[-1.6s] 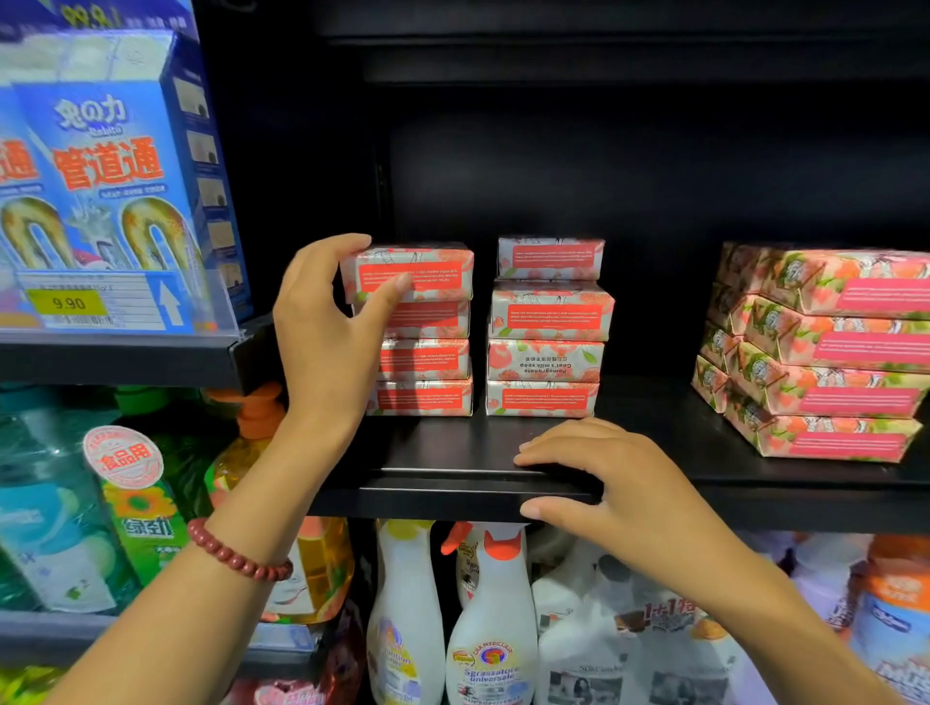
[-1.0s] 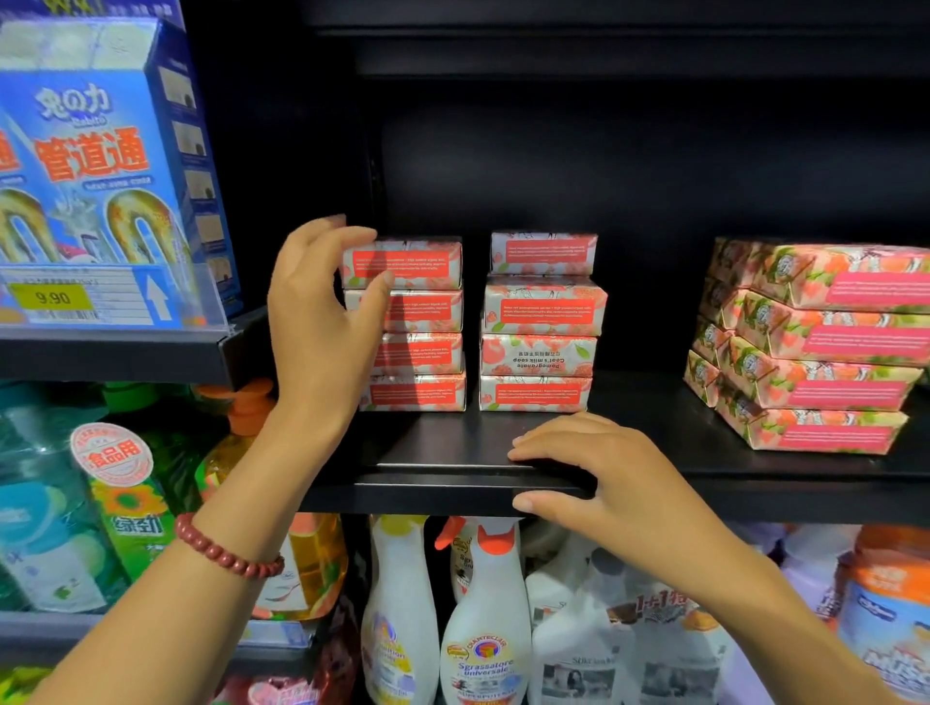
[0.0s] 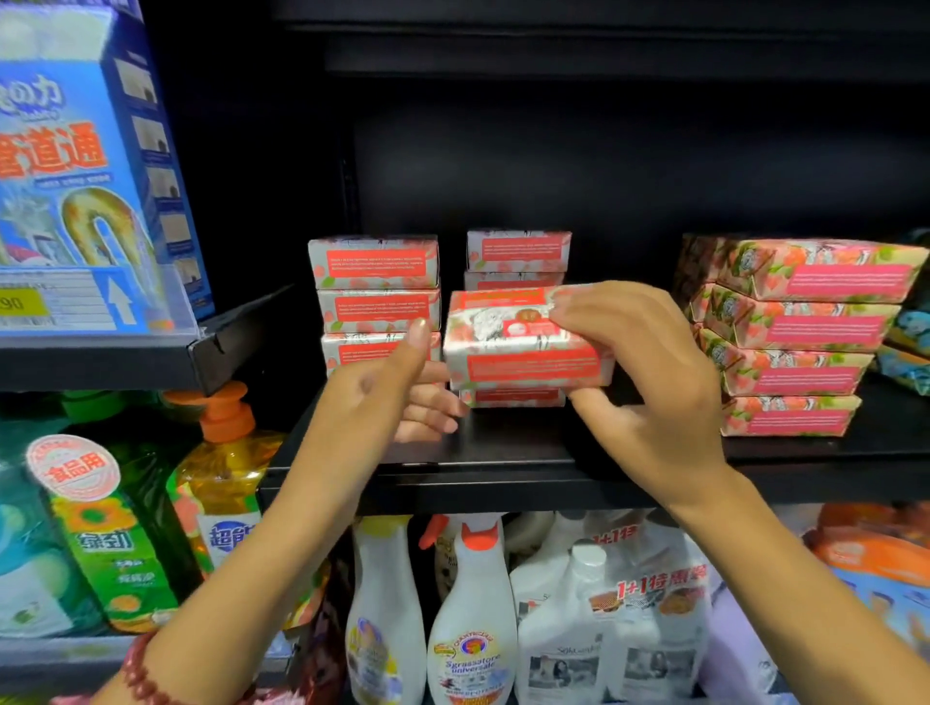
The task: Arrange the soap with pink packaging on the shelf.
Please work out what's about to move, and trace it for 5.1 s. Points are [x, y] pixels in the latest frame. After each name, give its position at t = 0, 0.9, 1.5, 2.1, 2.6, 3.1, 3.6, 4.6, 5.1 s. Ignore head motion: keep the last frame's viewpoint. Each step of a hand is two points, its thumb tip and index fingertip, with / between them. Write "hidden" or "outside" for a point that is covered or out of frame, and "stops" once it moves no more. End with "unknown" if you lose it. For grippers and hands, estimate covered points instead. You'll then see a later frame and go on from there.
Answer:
pink and white wrapped soap bar: [526, 339] [502, 390] [498, 386] [405, 430] [390, 419] [386, 405] [363, 420] stops
pink and white wrapped soap bar: [508, 336] [508, 336] [508, 336] [508, 336] [508, 336] [508, 336] [512, 344] [502, 402] [519, 399]
left hand: [440, 319]/[464, 368] [493, 438]/[476, 345] [471, 408]/[447, 322] [405, 464]/[373, 370] [404, 454]/[398, 417] [401, 434]/[396, 393] [511, 474]/[479, 457] [479, 399]/[483, 374] [498, 426]/[490, 349]
right hand: [563, 354]/[561, 306] [511, 419]/[527, 329] [503, 424]/[529, 350] [504, 498]/[494, 444] [509, 496]/[493, 448] [509, 497]/[492, 450] [516, 382]/[518, 307] [526, 447]/[547, 319] [540, 407]/[563, 356]

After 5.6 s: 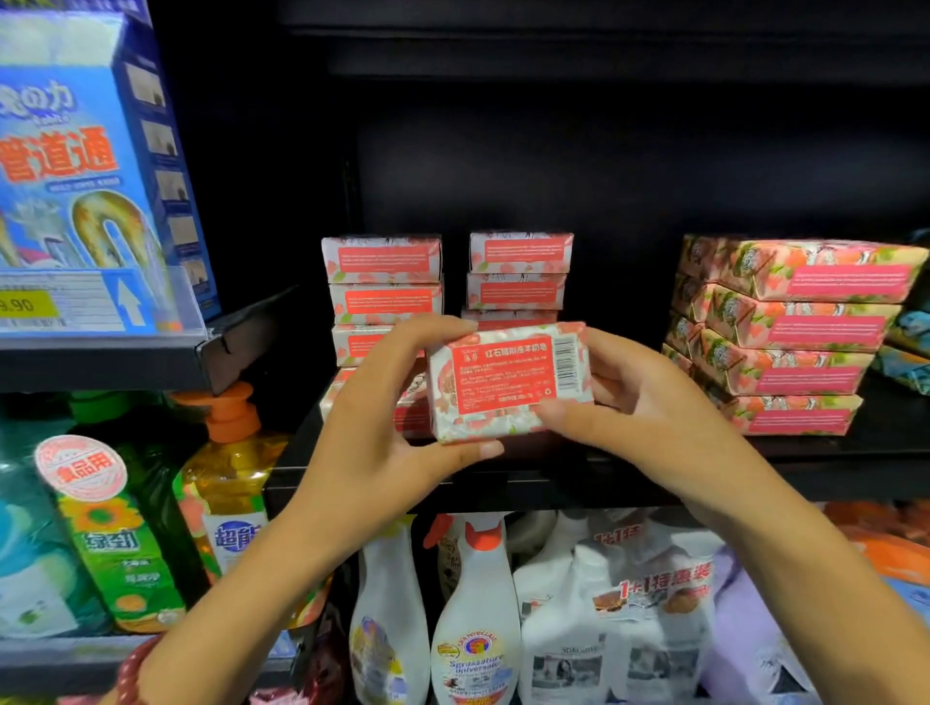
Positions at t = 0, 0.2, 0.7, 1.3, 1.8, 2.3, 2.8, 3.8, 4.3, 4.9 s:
pink and white wrapped soap bar: [510, 381] [509, 388] [453, 385] [392, 365] [377, 360] stops
pink and white wrapped soap bar: [517, 385] [517, 385] [517, 385] [517, 385] [514, 378] [523, 392] [551, 389] [513, 389] [522, 396] [403, 320]
left hand: [509, 443]/[478, 325] [512, 456]/[474, 330] [458, 435]/[423, 337] [394, 380]/[375, 339] [492, 437]/[475, 420] [500, 457]/[491, 461] [515, 381]/[518, 380] [508, 448]/[474, 329] [494, 427]/[467, 328] [412, 323]/[381, 265]
right hand: [526, 413]/[515, 339] [535, 403]/[538, 345] [512, 418]/[526, 350] [512, 481]/[505, 450] [524, 396]/[512, 342] [510, 423]/[508, 352] [527, 438]/[541, 329] [525, 416]/[546, 299] [532, 401]/[562, 361] [513, 474]/[514, 443]

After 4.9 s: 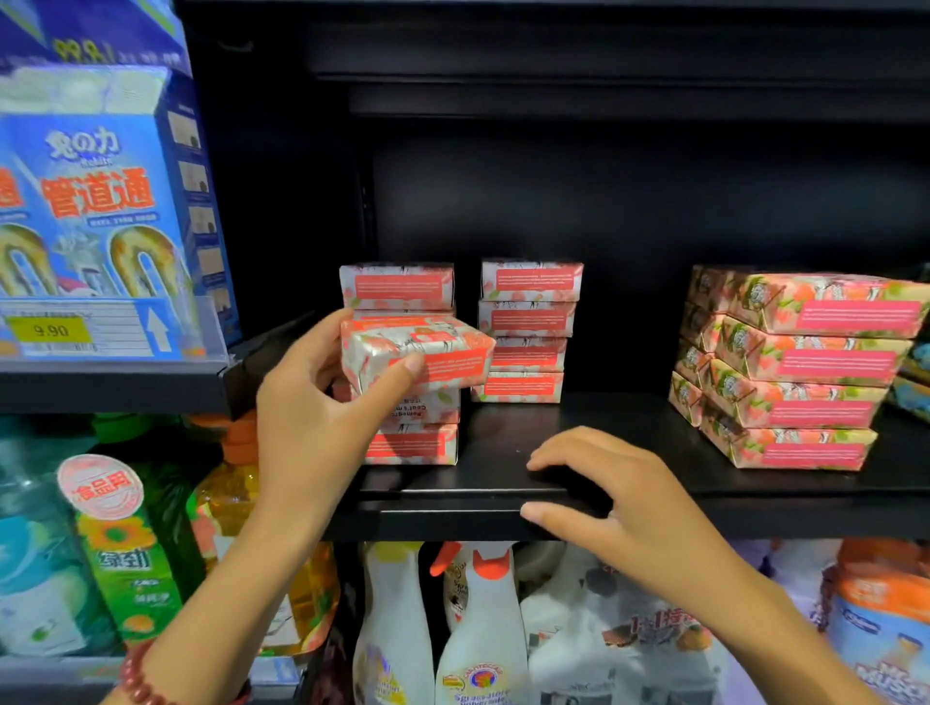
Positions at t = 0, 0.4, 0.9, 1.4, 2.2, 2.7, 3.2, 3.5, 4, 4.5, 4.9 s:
pink and white wrapped soap bar: [417, 352] [407, 349] [392, 351] stops
pink and white wrapped soap bar: [532, 281] [532, 281] [532, 281] [528, 287] [515, 418] [516, 421] [512, 418] [515, 419] [423, 297] [401, 302] [393, 300]
left hand: [425, 354]/[396, 297] [382, 346]/[370, 326] [448, 406]/[432, 380] [525, 485]/[510, 484] [490, 442]/[481, 402] [503, 480]/[482, 387] [514, 486]/[477, 362] [479, 444]/[476, 379] [423, 320]/[387, 270] [377, 291]/[356, 273] [463, 406]/[451, 394]
right hand: [522, 503]/[524, 471] [523, 510]/[527, 485] [544, 372]/[545, 340] [549, 307]/[555, 286] [531, 459]/[562, 341] [557, 425]/[554, 385] [532, 446]/[542, 364] [528, 433]/[552, 385] [503, 506]/[498, 446] [509, 510]/[496, 471] [540, 353]/[542, 318]

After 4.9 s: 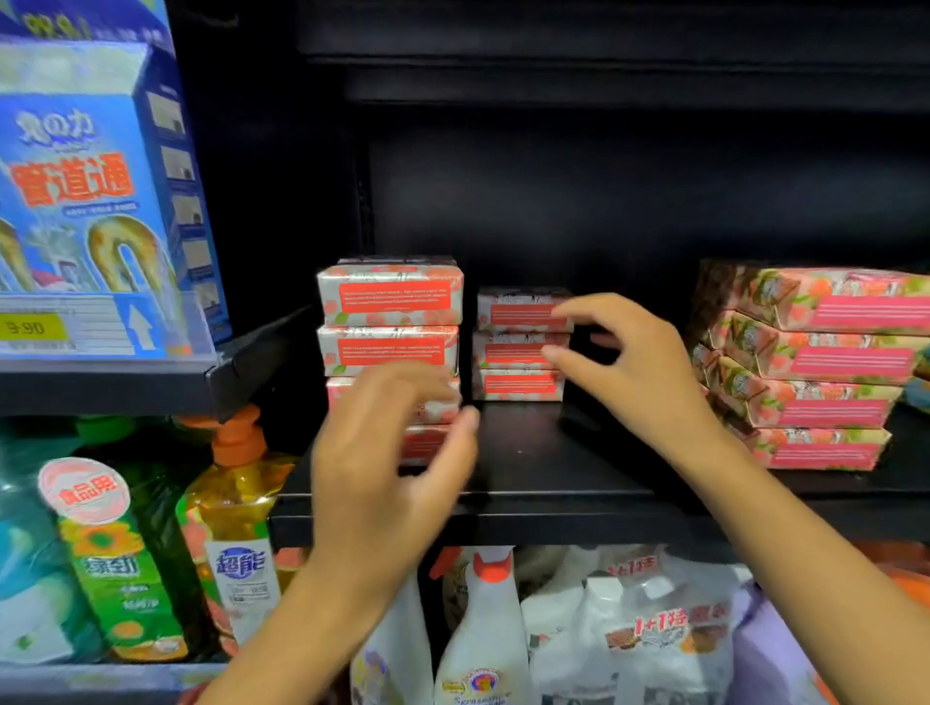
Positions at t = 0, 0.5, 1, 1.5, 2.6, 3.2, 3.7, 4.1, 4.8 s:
pink and white wrapped soap bar: [525, 310] [528, 321] [536, 401] [553, 432] [501, 471] [390, 485] [393, 467] [397, 454] [406, 476]
left hand: [465, 407]/[452, 394] [533, 485]/[518, 492] [507, 394]/[513, 409] [525, 479]/[498, 397] [490, 525]/[466, 423] [406, 511]/[389, 451] [417, 491]/[407, 450] [424, 481]/[401, 430] [597, 517]/[573, 503]
right hand: [544, 350]/[546, 314] [545, 341]/[549, 298] [567, 407]/[571, 372] [565, 443]/[571, 383] [525, 473]/[521, 429] [510, 538]/[507, 461] [517, 530]/[515, 490] [519, 532]/[508, 484] [543, 377]/[538, 329]

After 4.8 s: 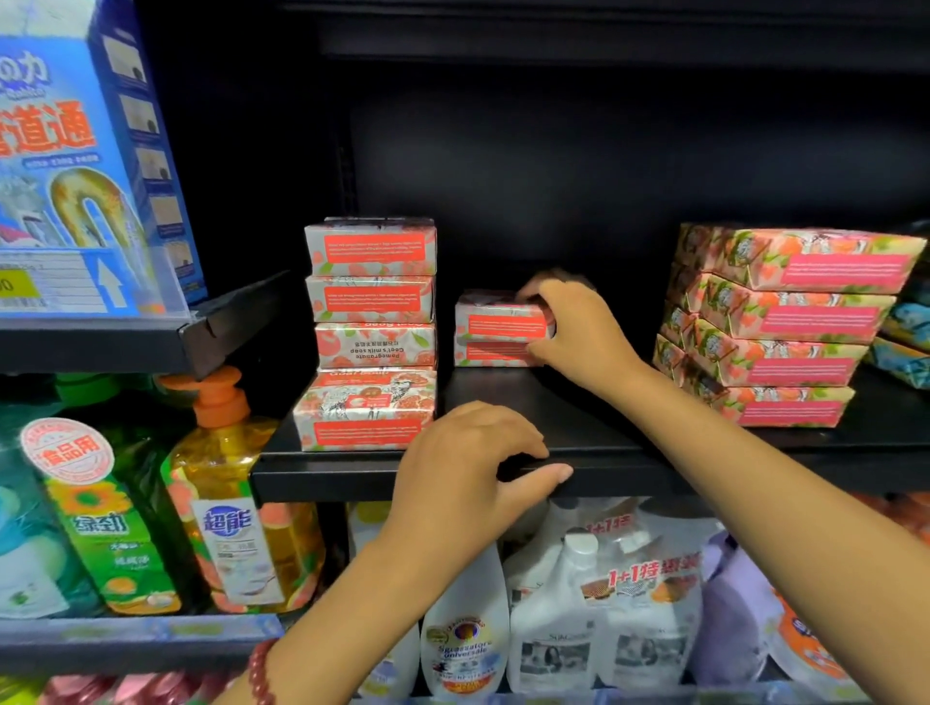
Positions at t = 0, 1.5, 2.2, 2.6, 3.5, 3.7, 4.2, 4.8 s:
pink and white wrapped soap bar: [504, 315] [526, 383] [455, 399] [367, 371] [362, 366] stops
pink and white wrapped soap bar: [500, 352] [500, 352] [500, 352] [500, 352] [500, 352] [495, 344] [529, 366] hidden
left hand: [568, 470]/[547, 458] [511, 451]/[475, 330] [446, 462]/[435, 359] [379, 401]/[332, 332] [526, 449]/[521, 425] [536, 460]/[524, 462] [538, 444]/[531, 420] [525, 405]/[498, 345]
right hand: [524, 342]/[519, 295] [534, 468]/[553, 297] [504, 410]/[531, 350] [486, 478]/[490, 426] [502, 371]/[501, 322] [508, 377]/[505, 331] [520, 398]/[541, 355] [566, 427]/[581, 296]

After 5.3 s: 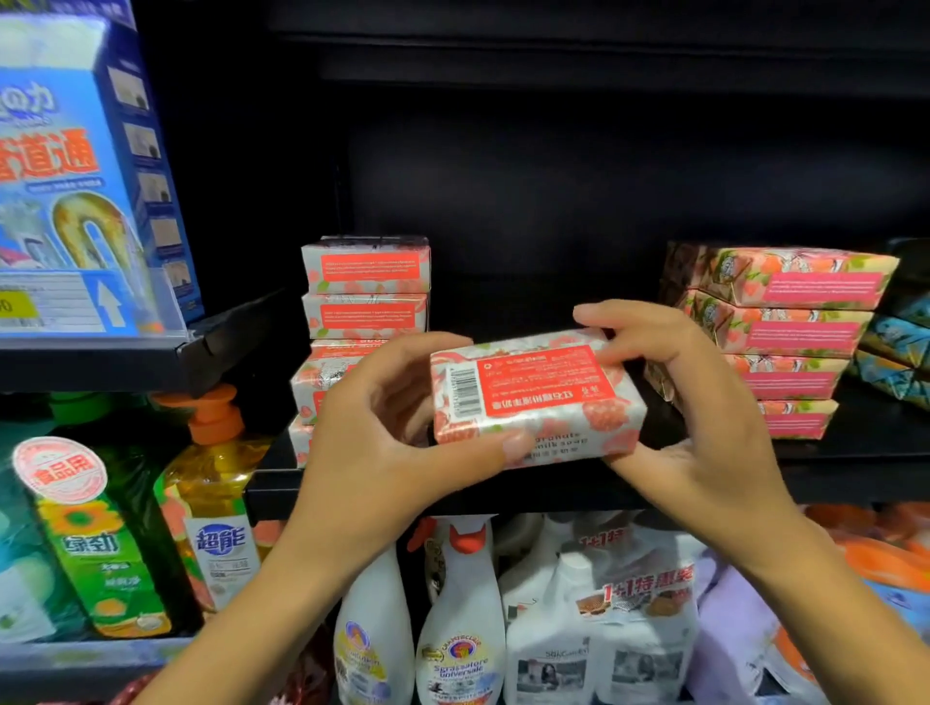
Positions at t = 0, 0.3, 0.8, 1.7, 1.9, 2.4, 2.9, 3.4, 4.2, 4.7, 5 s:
pink and white wrapped soap bar: [312, 440] [312, 440] [312, 440] [312, 440] [312, 440] [312, 440] [312, 440] [311, 448] [344, 450] [363, 440] [459, 408]
pink and white wrapped soap bar: [341, 379] [341, 379] [341, 379] [341, 379] [341, 379] [341, 379] [340, 392] [398, 364] [503, 339] [489, 340] [491, 340]
pink and white wrapped soap bar: [536, 401] [546, 403] [568, 405] [501, 392] [501, 393] [491, 376] hidden hidden [496, 383] stops
left hand: [529, 452]/[491, 351] [551, 464]/[504, 329] [554, 472]/[509, 357] [469, 496]/[472, 475] [462, 501]/[468, 477] [456, 507]/[466, 479] [387, 492]/[382, 480] [374, 451]/[356, 409] [409, 502]/[384, 407] [405, 495]/[390, 404] [491, 461]/[462, 371]
right hand: [559, 419]/[584, 341] [561, 434]/[557, 329] [569, 449]/[580, 341] [498, 412]/[515, 390] [513, 409]/[514, 364] [499, 386]/[504, 350] [353, 398]/[360, 342] [397, 391]/[411, 330] [491, 360]/[500, 303] [479, 363]/[487, 303] [552, 398]/[551, 340]

